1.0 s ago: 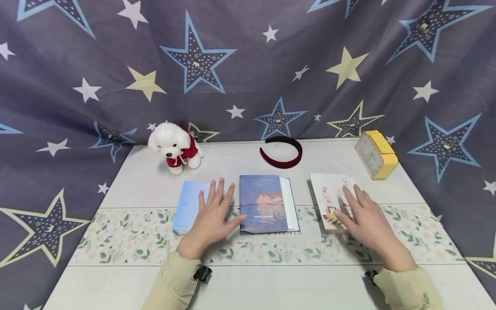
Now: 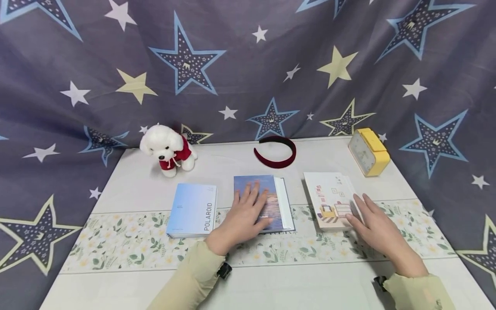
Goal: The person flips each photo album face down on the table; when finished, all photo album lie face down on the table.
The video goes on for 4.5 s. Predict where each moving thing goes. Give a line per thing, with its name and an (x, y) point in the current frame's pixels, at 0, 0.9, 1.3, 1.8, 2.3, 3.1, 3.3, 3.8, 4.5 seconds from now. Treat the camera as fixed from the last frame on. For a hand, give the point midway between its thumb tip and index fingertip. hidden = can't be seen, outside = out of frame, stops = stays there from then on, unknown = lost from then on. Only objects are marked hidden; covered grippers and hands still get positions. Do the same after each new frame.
right hand: (344, 204) (356, 208) (356, 211) (355, 211) (356, 207) (363, 202) (362, 203) (357, 202) (361, 197)

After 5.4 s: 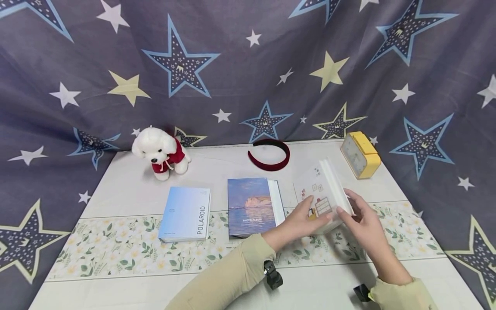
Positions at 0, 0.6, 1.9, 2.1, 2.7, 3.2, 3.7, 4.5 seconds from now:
left hand: (318, 203) (316, 197) (311, 197) (311, 196) (308, 195) (310, 195) (308, 194) (306, 204)
right hand: (333, 198) (332, 197) (317, 206) (320, 204) (322, 205) (325, 205) (329, 206) (332, 209)

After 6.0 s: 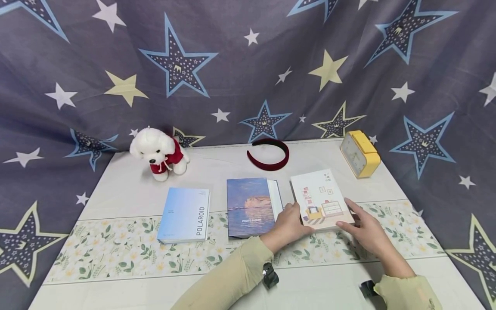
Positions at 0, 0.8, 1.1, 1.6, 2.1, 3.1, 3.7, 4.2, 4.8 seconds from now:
left hand: (302, 217) (296, 213) (294, 215) (289, 204) (274, 199) (246, 209) (247, 213) unknown
right hand: (335, 209) (333, 210) (332, 212) (324, 206) (309, 204) (284, 208) (276, 211) (275, 213) (279, 210)

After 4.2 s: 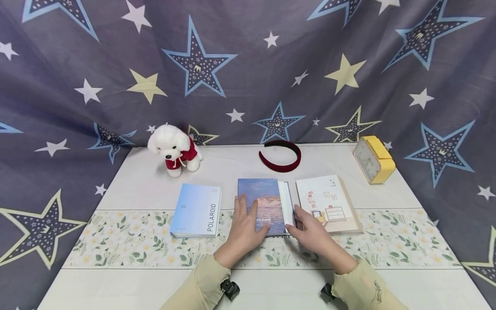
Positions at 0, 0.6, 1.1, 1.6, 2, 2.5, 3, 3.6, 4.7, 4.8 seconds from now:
right hand: (286, 213) (290, 211) (290, 207) (289, 205) (291, 204) (290, 205) (286, 204) (282, 205) (273, 207) (273, 207)

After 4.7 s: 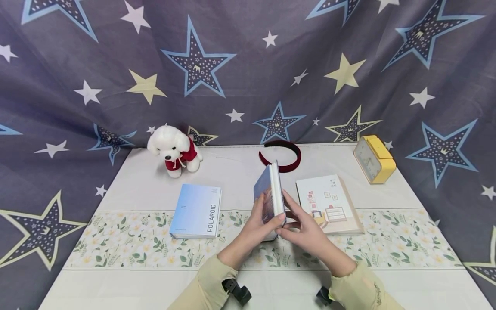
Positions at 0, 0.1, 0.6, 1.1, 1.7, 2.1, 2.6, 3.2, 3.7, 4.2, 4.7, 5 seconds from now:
left hand: (267, 200) (267, 199) (266, 197) (261, 199) (253, 198) (249, 198) (246, 193) (249, 200) (246, 205) (247, 208) (250, 212) (251, 216)
right hand: (273, 207) (273, 208) (270, 211) (267, 214) (269, 218) (274, 217) (276, 215) (276, 216) (277, 216) stops

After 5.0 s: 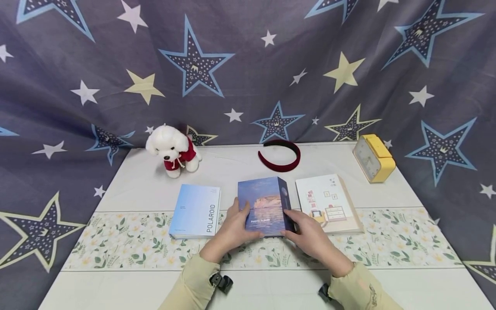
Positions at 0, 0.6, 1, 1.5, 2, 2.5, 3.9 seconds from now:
left hand: (251, 216) (250, 216) (250, 217) (242, 210) (221, 202) (200, 201) unknown
right hand: (278, 219) (277, 220) (277, 220) (269, 218) (257, 220) (242, 219) (212, 227)

